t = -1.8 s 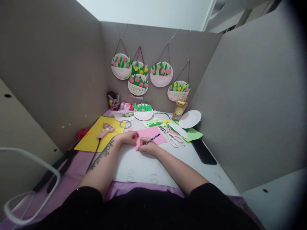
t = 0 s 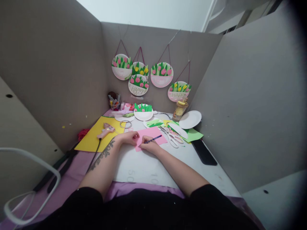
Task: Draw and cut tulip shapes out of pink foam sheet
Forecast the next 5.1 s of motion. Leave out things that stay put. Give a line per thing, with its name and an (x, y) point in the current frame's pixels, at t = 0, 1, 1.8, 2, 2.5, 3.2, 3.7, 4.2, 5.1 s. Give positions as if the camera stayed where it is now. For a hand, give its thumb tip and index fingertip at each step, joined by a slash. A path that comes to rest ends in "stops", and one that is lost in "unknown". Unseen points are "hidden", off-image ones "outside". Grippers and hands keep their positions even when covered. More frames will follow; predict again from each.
pink foam sheet: (151, 135) (151, 135) (151, 135) (151, 136) (146, 139) (147, 138) (148, 138) (148, 137) (156, 131)
dark blue pencil: (152, 140) (153, 140) (151, 141) (151, 141) (161, 136) (135, 133) (134, 140) stops
left hand: (135, 145)/(139, 138) (135, 145)/(139, 137) (135, 145)/(139, 138) (135, 145)/(139, 138) (137, 136)/(137, 135) (132, 130)/(129, 128) (132, 136)/(129, 134) (134, 135)/(132, 133) (141, 135)/(140, 133)
right hand: (141, 146)/(144, 145) (140, 146)/(144, 145) (139, 147)/(143, 146) (139, 148)/(142, 146) (147, 138)/(150, 137) (156, 135)/(153, 127) (166, 135)/(166, 132) (163, 134)/(163, 129) (173, 125)/(174, 122)

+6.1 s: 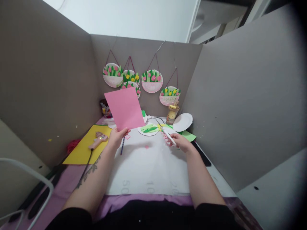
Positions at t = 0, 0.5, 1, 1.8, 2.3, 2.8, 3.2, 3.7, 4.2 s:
pink foam sheet: (125, 109) (120, 109) (125, 110) (125, 110) (125, 110) (120, 107) (135, 116) (139, 121) (141, 122)
white-handled scissors: (166, 134) (150, 141) (150, 140) (150, 141) (150, 140) (153, 141) (160, 144) (158, 148) (158, 148)
left hand: (128, 128)/(126, 127) (127, 127)/(125, 126) (131, 129)/(129, 127) (132, 129)/(130, 127) (132, 129)/(129, 127) (123, 126)/(119, 125) (126, 131)/(125, 127) (127, 134)/(128, 129) (128, 134)/(128, 131)
right hand: (167, 141)/(168, 141) (151, 149)/(152, 147) (148, 148)/(151, 146) (148, 148)/(151, 146) (148, 148)/(151, 146) (155, 150)/(155, 147) (166, 152)/(165, 150) (167, 157)/(165, 154) (166, 157)/(164, 155)

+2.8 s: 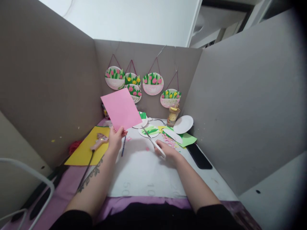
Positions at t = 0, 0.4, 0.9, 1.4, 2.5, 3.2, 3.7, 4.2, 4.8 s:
pink foam sheet: (122, 109) (136, 118) (141, 123) (142, 124) (144, 130) (142, 130) (148, 141) stops
white-handled scissors: (154, 143) (161, 146) (159, 150) (159, 150) (158, 153) (154, 148) (154, 143) (155, 138) (153, 141)
small pink foam piece: hidden hidden hidden hidden hidden (137, 145) (141, 152) stops
left hand: (125, 127)/(121, 126) (127, 132)/(126, 129) (129, 135)/(129, 131) (129, 136)/(130, 132) (130, 136)/(131, 131) (128, 133)/(127, 125) (139, 149)/(139, 147) (141, 152)/(142, 152) (139, 152)/(143, 154)
right hand: (156, 152)/(156, 149) (166, 155)/(165, 153) (168, 160)/(165, 156) (167, 160)/(165, 157) (166, 161)/(165, 159) (160, 157)/(161, 155) (158, 152)/(159, 151) (152, 144)/(154, 143) (151, 146)/(154, 145)

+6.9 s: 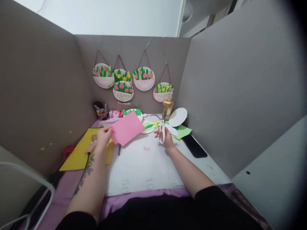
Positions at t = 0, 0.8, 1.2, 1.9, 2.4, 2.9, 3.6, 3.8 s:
pink foam sheet: (127, 129) (114, 134) stops
white-handled scissors: (163, 128) (153, 133) (147, 136) (144, 139) stops
left hand: (113, 129)/(114, 131) (138, 126)/(135, 126) (141, 125)/(137, 125) (138, 127)/(136, 129) stops
right hand: (159, 130)/(158, 130) (151, 136)/(148, 137) (144, 143)/(143, 144) (141, 148)/(144, 147) stops

